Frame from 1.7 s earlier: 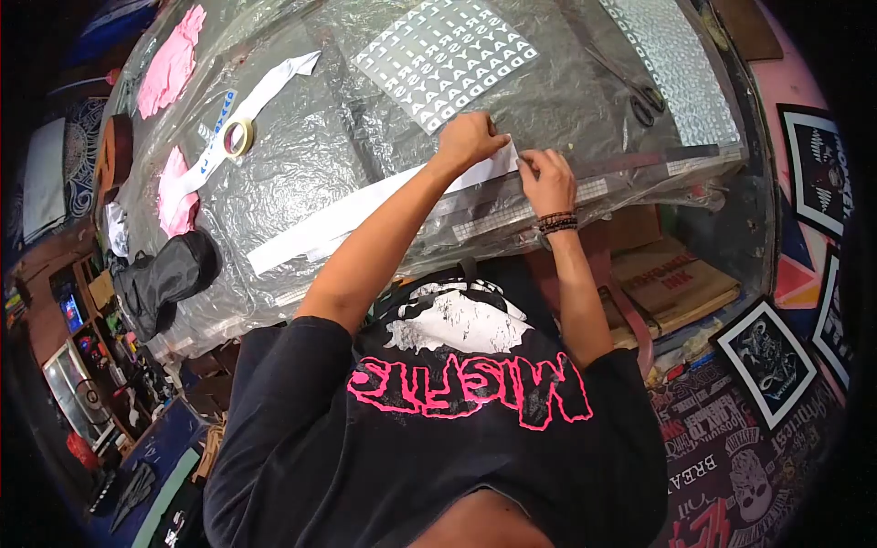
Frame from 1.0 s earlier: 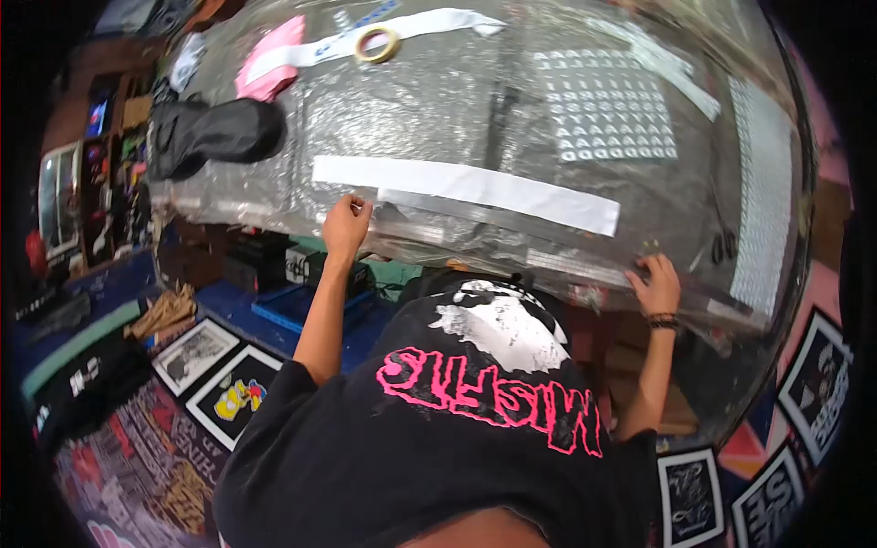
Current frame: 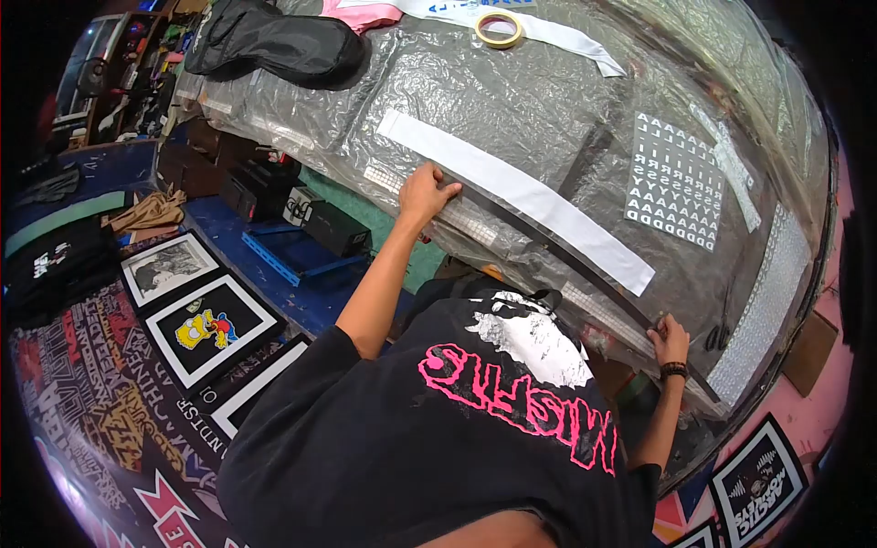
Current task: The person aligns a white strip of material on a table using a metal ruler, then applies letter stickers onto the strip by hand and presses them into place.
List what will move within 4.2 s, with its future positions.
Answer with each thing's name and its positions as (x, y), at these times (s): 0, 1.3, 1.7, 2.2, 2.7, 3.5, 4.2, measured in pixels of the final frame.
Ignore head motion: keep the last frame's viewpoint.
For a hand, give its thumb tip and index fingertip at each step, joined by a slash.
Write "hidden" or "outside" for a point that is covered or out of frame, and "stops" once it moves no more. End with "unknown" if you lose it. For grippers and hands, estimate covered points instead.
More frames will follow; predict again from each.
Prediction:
long metal ruler: (566, 255) (556, 229) (559, 227) (563, 234) (585, 245) (581, 242) (558, 227)
left hand: (460, 187)/(435, 180) (387, 128)/(378, 122) (385, 126)/(377, 120) (387, 129)/(378, 122) (389, 126)/(379, 122) (387, 124)/(377, 121) (390, 126)/(374, 116)
right hand: (653, 335)/(663, 329) (654, 306)/(663, 317) (656, 307)/(665, 316) (657, 304)/(668, 316) (655, 293)/(671, 301) (651, 292)/(667, 299) (665, 242)/(675, 249)

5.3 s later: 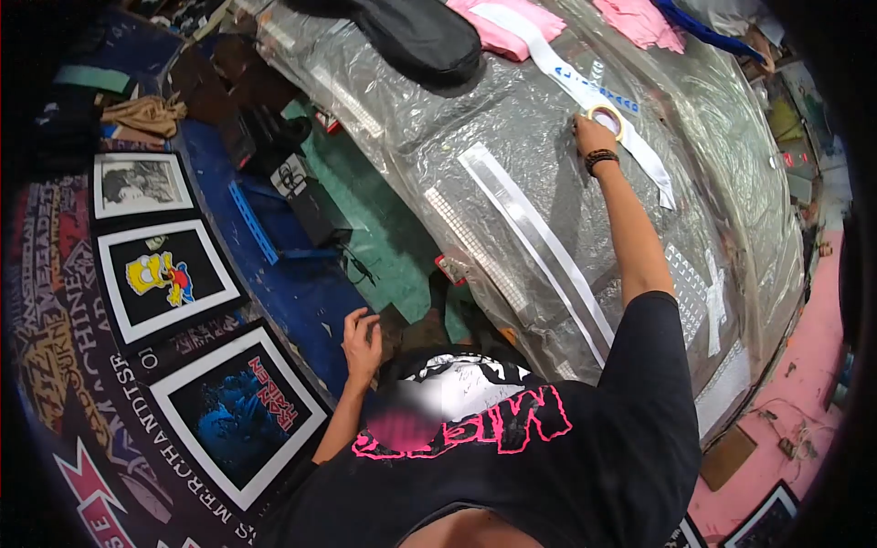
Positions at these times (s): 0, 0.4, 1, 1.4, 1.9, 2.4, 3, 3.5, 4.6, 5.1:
clear strip with blue letters: (603, 90) (603, 90) (603, 90) (603, 90) (603, 90) hidden hidden (597, 66) (495, 222) (509, 291)
roll of masking tape: (606, 123) (608, 121) (626, 129) stops
left hand: (375, 326)/(374, 318) (343, 313)/(343, 305) (338, 289)/(340, 282) (361, 310)/(361, 305) (361, 311)/(361, 305) (368, 309)/(367, 305) (367, 310)/(366, 306) (366, 306)/(367, 301) (434, 236)/(464, 245) (494, 248)/(500, 241)
right hand: (581, 127)/(580, 125) (578, 126)/(580, 121) (594, 87)/(608, 85) (590, 71)/(609, 69) (592, 72)/(606, 71) (591, 71)/(602, 74) (599, 73)/(601, 72) (598, 70)/(605, 67) (520, 255)/(509, 247) (530, 334)/(538, 324)

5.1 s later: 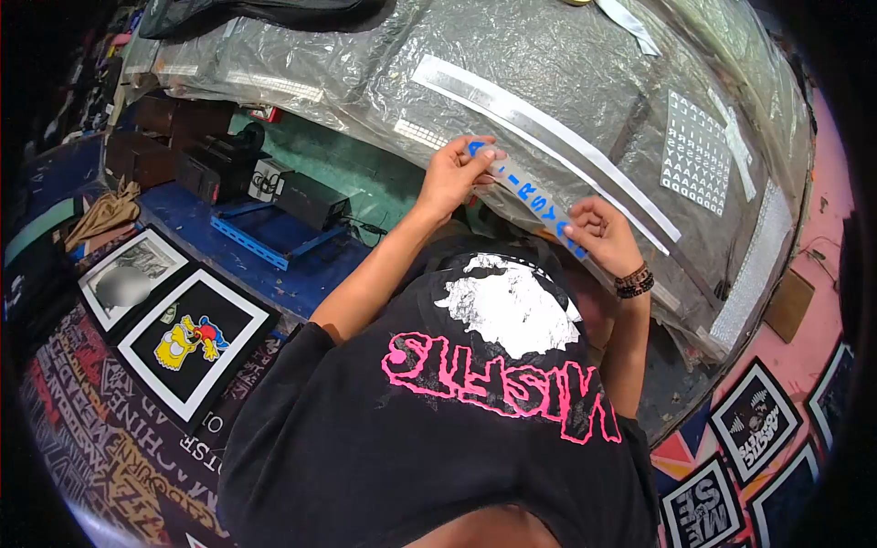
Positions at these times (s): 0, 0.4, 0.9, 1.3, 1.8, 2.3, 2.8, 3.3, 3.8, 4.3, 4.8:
long metal ruler: (600, 178) (600, 178) (600, 178) (600, 178) (600, 178) (600, 178) (600, 178) (600, 178) (600, 178) (600, 178) (590, 146)
clear strip with blue letters: (526, 192) (551, 167) (559, 157) (580, 150) (592, 139) (583, 147) (580, 149) (557, 122) (557, 124) (563, 130) (568, 131)
left hand: (490, 152)/(493, 142) (528, 145)/(531, 137) (545, 154)/(545, 144) (486, 93)/(498, 75) unknown
right hand: (568, 230)/(572, 215) (572, 187)/(564, 176) (562, 181)/(575, 135) (583, 159)/(582, 153) (600, 152)/(600, 150) (588, 158)/(589, 159) (586, 161)/(586, 160) (561, 123)/(565, 116) (564, 124)/(567, 115) (573, 129)/(575, 123) (576, 129)/(579, 124)

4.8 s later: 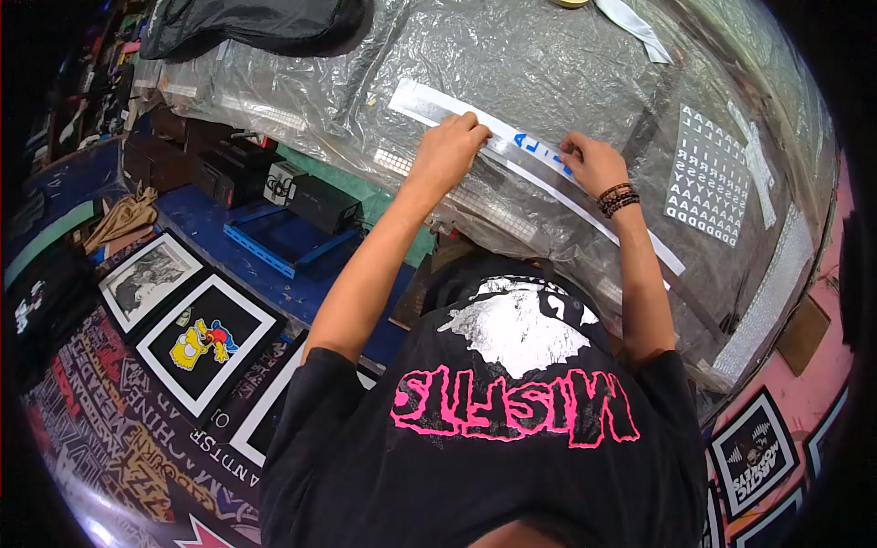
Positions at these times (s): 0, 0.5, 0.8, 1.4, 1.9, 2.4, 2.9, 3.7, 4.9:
long metal ruler: (569, 185) (570, 190) (570, 192) (567, 191) (571, 192) (578, 198) (578, 198) (576, 199) (588, 208)
clear strip with blue letters: (555, 159) (555, 160) (555, 160) (554, 161) (554, 159) (566, 168) (570, 175) (570, 178) (574, 185)
left hand: (480, 144)/(484, 134) (482, 141)/(493, 127) (482, 140)/(491, 126) (484, 141)/(491, 129) (483, 143)/(492, 129) (483, 143)/(493, 129) (483, 143)/(495, 129) (482, 144)/(492, 130) (449, 163)/(450, 145)
right hand: (563, 157)/(568, 150) (563, 155)/(566, 148) (562, 160)/(566, 151) (563, 161)/(567, 152) (561, 163)/(570, 155) (584, 165)/(577, 157) (593, 179)/(587, 170) (589, 184)/(586, 175) (658, 232)/(660, 225)

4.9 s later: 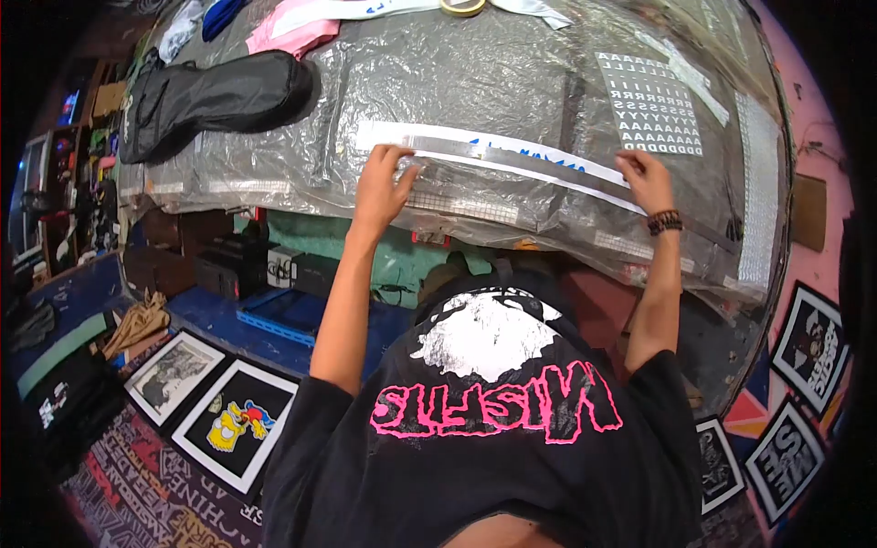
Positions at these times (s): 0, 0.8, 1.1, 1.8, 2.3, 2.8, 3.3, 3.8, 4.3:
long metal ruler: (552, 171) (563, 176) (563, 176) (570, 174) (584, 168) (604, 80) (589, 78) stops
left hand: (417, 169)/(412, 153) (359, 286)/(354, 278) (406, 211)/(405, 197) (433, 150)/(438, 134) (430, 129)/(439, 125) (447, 45)/(438, 44) (446, 135)/(444, 118) (488, 182)/(471, 148) (496, 184)/(474, 150)
right hand: (618, 160)/(618, 155) (609, 231)/(617, 219) (627, 207)/(626, 185) (629, 200)/(633, 185) (649, 193)/(655, 194) (661, 97)/(665, 101) (654, 96)/(659, 95) (565, 200)/(589, 163) (559, 207)/(585, 172)

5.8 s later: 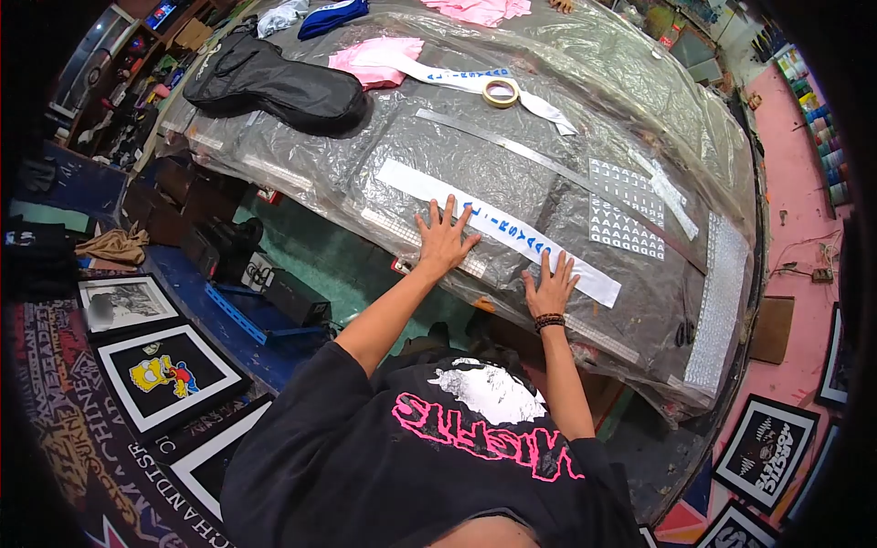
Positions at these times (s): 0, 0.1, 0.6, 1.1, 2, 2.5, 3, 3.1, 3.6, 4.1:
left hand: (477, 236)/(469, 205) (478, 236)/(469, 206) (479, 236)/(468, 207) (477, 237)/(466, 206) (422, 286)/(423, 266) (102, 483)/(116, 490) (157, 438)/(124, 425) (169, 394)/(127, 383) (92, 381)/(72, 400) (82, 431)/(75, 455)

